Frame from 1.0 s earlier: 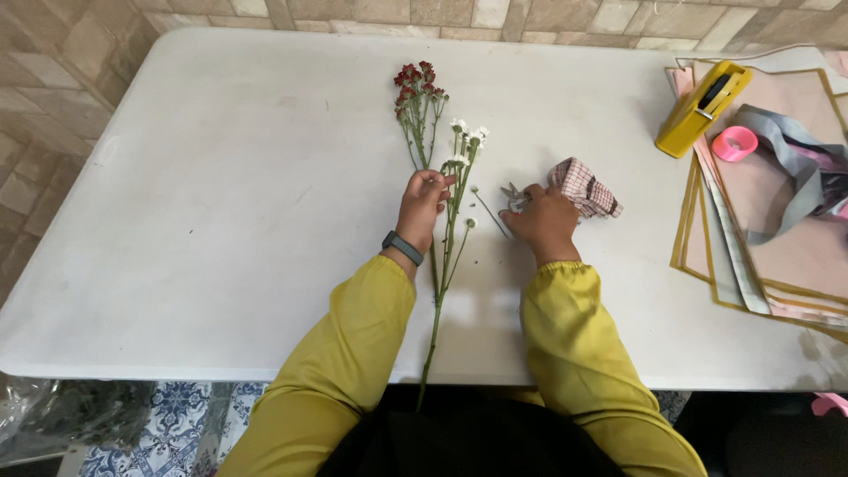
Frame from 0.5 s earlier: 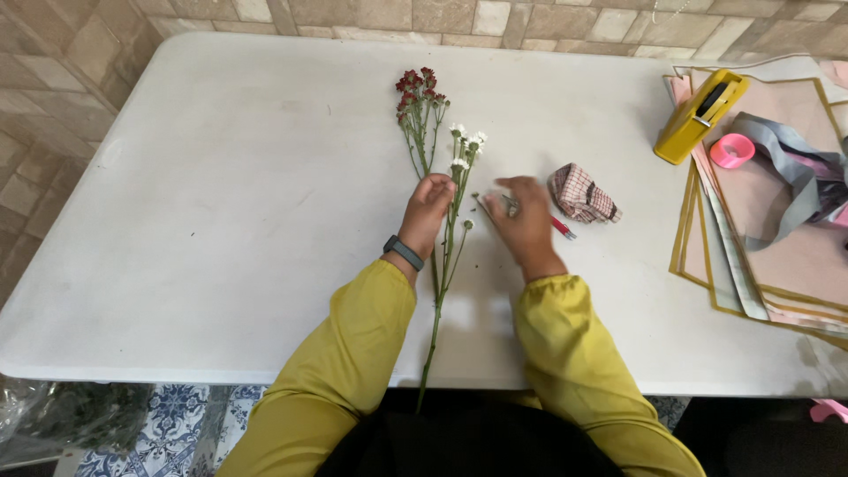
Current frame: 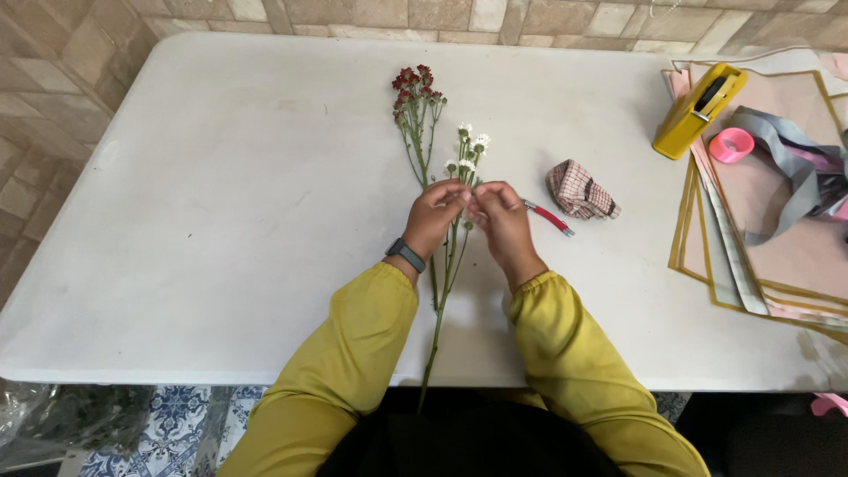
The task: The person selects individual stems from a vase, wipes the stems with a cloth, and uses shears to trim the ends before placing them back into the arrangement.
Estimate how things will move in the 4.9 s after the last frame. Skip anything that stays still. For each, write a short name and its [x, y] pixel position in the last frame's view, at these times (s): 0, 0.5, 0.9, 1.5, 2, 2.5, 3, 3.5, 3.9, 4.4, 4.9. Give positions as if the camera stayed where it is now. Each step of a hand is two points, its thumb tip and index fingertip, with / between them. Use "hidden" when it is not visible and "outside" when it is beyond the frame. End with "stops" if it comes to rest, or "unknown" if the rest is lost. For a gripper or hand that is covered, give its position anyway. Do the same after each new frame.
white flower stem: [453, 228] [431, 212] [415, 206] [442, 164] [434, 170] [432, 167] [429, 167] [423, 167] [408, 164] stops
dark red flower stem: [423, 159] [423, 159] [423, 159] [423, 159] [423, 159] [423, 159] [423, 159] [415, 161] [403, 158] stops
red-handled shears: [541, 212] [541, 212] [541, 212] [541, 212] [541, 212] [541, 212] [541, 212] [541, 212] [518, 215] [538, 187] [534, 186]
left hand: [470, 193]/[468, 184] [438, 181]/[426, 158] [405, 169]/[397, 162] [444, 189]/[437, 175] [447, 195]/[438, 185] [433, 182]/[434, 179] [429, 196]/[419, 190] [423, 211]/[415, 197] [406, 202]/[400, 189] [416, 207]/[401, 181] [412, 211]/[406, 188]
right hand: [479, 188]/[478, 187] [473, 216]/[461, 219] [411, 264]/[412, 257] [435, 230]/[432, 228] [433, 237]/[437, 230] [435, 233]/[437, 226] [438, 227]/[440, 221] [427, 227]/[428, 221] [510, 230]/[541, 216] [531, 201]/[534, 200] [525, 204]/[528, 200]

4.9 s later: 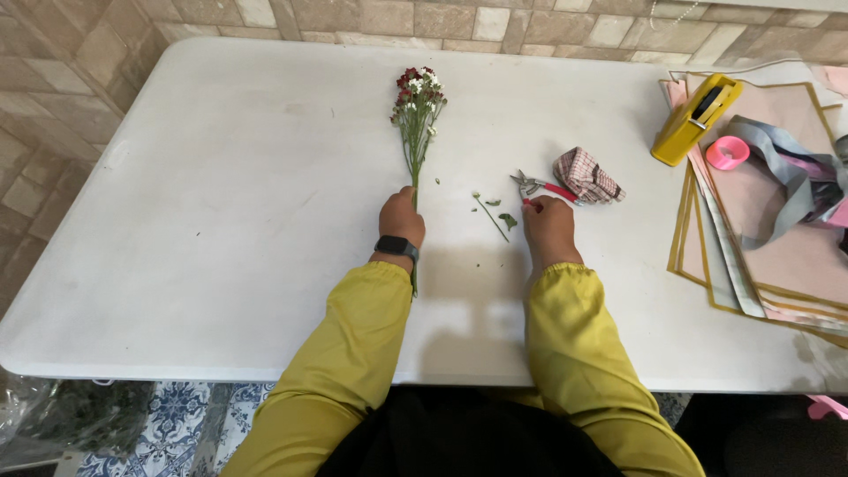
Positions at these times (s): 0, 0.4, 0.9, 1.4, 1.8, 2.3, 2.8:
pink checkered cloth: [587, 176] [588, 173] [619, 221] [737, 344] [803, 377] outside outside
left hand: [415, 214]/[409, 191] [442, 217]/[429, 193] [509, 213]/[492, 175] [641, 249]/[633, 230] [679, 268]/[685, 258] [765, 276]/[801, 296] [823, 308]/outside
right hand: [526, 208]/[529, 204] [589, 196]/[609, 169] [626, 195]/[623, 201] [689, 268]/[680, 256] [705, 288]/[711, 283] [751, 354]/[798, 330] outside

